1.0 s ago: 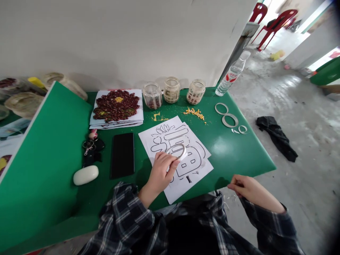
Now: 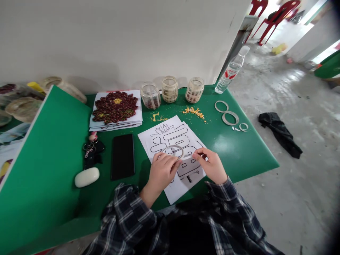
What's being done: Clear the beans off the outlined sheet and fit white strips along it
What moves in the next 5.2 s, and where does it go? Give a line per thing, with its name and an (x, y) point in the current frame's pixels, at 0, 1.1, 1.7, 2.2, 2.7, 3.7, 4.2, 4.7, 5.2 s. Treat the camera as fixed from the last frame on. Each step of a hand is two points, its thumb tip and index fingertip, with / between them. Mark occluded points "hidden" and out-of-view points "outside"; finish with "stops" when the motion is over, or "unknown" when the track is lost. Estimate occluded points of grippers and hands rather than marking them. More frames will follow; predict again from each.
white tape roll: (174, 154) (170, 154) (170, 154) (171, 154) (172, 154) (173, 154) (162, 151) (174, 154) (162, 155)
left hand: (180, 162)/(179, 161) (183, 158)/(178, 164) (183, 158)/(179, 164) (183, 157)/(179, 163) (183, 158)/(179, 163) (182, 160)/(180, 165) (173, 153)/(169, 162) (178, 160)/(176, 167) (171, 159)/(167, 166)
right hand: (193, 154)/(193, 157) (188, 153)/(189, 156) (188, 153)/(189, 154) (189, 154)/(189, 153) (186, 155)/(187, 156) (187, 155)/(188, 156) (188, 151)/(188, 154) (184, 156)/(183, 156) (180, 156)/(182, 160)

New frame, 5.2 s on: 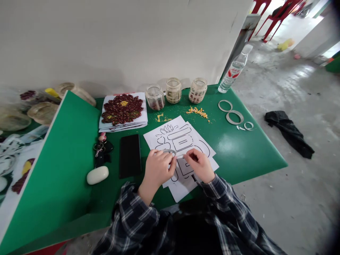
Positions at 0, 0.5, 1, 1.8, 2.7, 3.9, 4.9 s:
right hand: (185, 155)/(187, 159) (184, 155)/(185, 159) (185, 155)/(187, 155) (180, 157)/(183, 160) (184, 156)/(181, 157) (178, 155)/(179, 157) (184, 157)/(185, 158)

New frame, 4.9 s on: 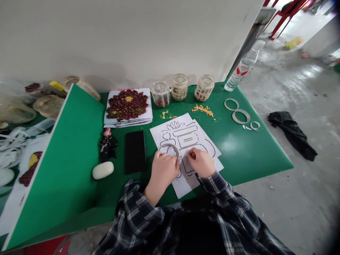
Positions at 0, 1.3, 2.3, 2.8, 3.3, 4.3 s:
white tape roll: (169, 152) (172, 154) (166, 145) (170, 144) (186, 147) (189, 142)
left hand: (179, 159)/(175, 165) (181, 160)/(178, 166) (183, 151)/(175, 151) (184, 152)/(179, 153) (191, 159)/(191, 160) (198, 148)/(195, 153)
right hand: (189, 155)/(190, 157) (188, 155)/(186, 155) (189, 151)/(197, 152) (204, 144)/(201, 148) (201, 153)/(199, 152) (205, 144)/(204, 147)

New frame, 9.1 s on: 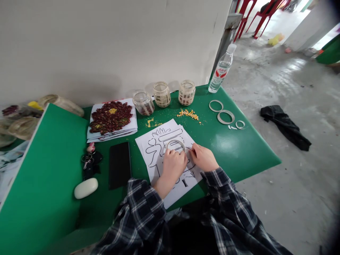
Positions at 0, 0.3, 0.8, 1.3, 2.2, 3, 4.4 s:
white tape roll: (175, 149) (175, 149) (175, 148) (176, 149) (173, 149) (176, 153) (161, 151)
left hand: (185, 154)/(182, 159) (185, 154)/(182, 159) (185, 154)/(182, 159) (186, 155)/(182, 158) (182, 156)/(180, 158) (185, 158)/(182, 161) (167, 161)/(168, 165)
right hand: (191, 150)/(192, 153) (191, 150)/(193, 152) (191, 152)/(190, 151) (189, 153)/(190, 152) (187, 153)/(188, 154) (190, 153)/(187, 155) (178, 160)/(177, 153)

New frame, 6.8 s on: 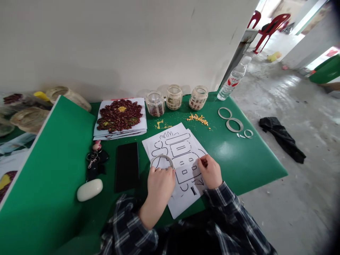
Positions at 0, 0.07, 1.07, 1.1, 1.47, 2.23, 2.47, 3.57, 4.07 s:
right hand: (199, 159)/(200, 163) (199, 159)/(200, 163) (203, 159)/(202, 161) (203, 159)/(202, 161) (203, 161)/(203, 162) (201, 159)/(202, 163) (201, 159)/(201, 162) (196, 160)/(195, 161) (183, 166)/(180, 165)

